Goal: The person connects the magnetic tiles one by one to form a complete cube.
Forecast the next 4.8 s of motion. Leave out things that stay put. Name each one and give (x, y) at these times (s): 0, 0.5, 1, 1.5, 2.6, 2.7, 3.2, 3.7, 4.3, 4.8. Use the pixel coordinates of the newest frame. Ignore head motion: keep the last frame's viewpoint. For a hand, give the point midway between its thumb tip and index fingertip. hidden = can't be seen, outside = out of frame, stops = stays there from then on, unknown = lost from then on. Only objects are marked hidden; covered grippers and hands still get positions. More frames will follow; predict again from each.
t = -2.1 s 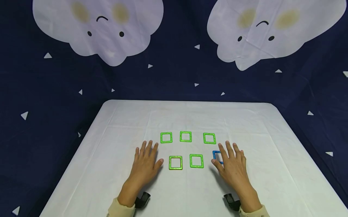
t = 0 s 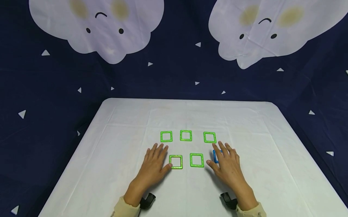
left hand: (170, 156) (171, 157) (173, 159) (174, 160) (173, 162) stops
right hand: (211, 154) (209, 154) (208, 155) (206, 156) (200, 157) stops

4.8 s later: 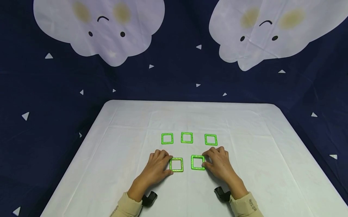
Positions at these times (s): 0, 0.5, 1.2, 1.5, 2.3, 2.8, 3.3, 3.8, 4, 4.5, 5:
yellow-green square magnetic tile: (176, 165) (176, 166) (176, 168) (176, 169) (175, 171) (176, 172) (181, 170) (184, 170) (185, 170) (187, 171) (188, 171)
left hand: (173, 165) (173, 166) (173, 168) (173, 169) (172, 172) (173, 171) (178, 170) (181, 170) (182, 170) stops
right hand: (203, 161) (203, 161) (205, 161) (206, 162) (207, 168) (207, 166) (210, 163) (210, 161) (209, 160) (208, 160) (204, 159)

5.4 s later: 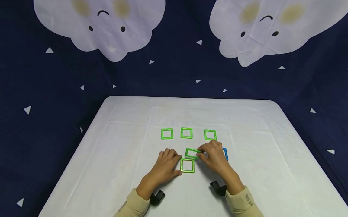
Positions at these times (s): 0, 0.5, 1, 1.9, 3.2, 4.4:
left hand: (182, 165) (182, 165) (181, 165) (182, 156) (186, 152) (184, 153)
right hand: (198, 154) (194, 153) (193, 154) (194, 154) (194, 155) (211, 143)

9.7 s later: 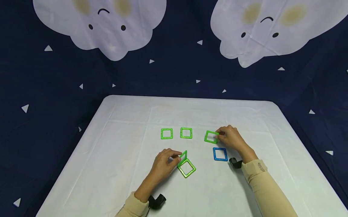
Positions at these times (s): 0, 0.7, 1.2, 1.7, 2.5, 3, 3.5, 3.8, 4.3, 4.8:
green square magnetic tile: (212, 137) (212, 138) (212, 140) (209, 145) (201, 154) (198, 157) (196, 158) stops
right hand: (217, 135) (217, 136) (216, 138) (215, 144) (207, 154) (204, 157) (202, 158) (202, 158) (200, 158) (199, 159)

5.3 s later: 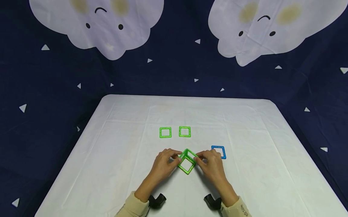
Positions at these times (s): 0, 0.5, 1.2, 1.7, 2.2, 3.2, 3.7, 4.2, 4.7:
green square magnetic tile: (183, 156) (183, 156) (182, 158) (183, 159) (182, 159) (181, 162) (180, 163) stops
green square magnetic tile: (191, 156) (191, 156) (191, 155) (191, 154) (190, 153) (185, 153) (183, 154) stops
left hand: (182, 157) (182, 157) (181, 152) (185, 149) (186, 149) (182, 152) (180, 153) (180, 154) (178, 155)
right hand: (196, 158) (195, 157) (196, 157) (196, 155) (195, 152) (200, 136) (194, 131) (190, 129) (188, 129)

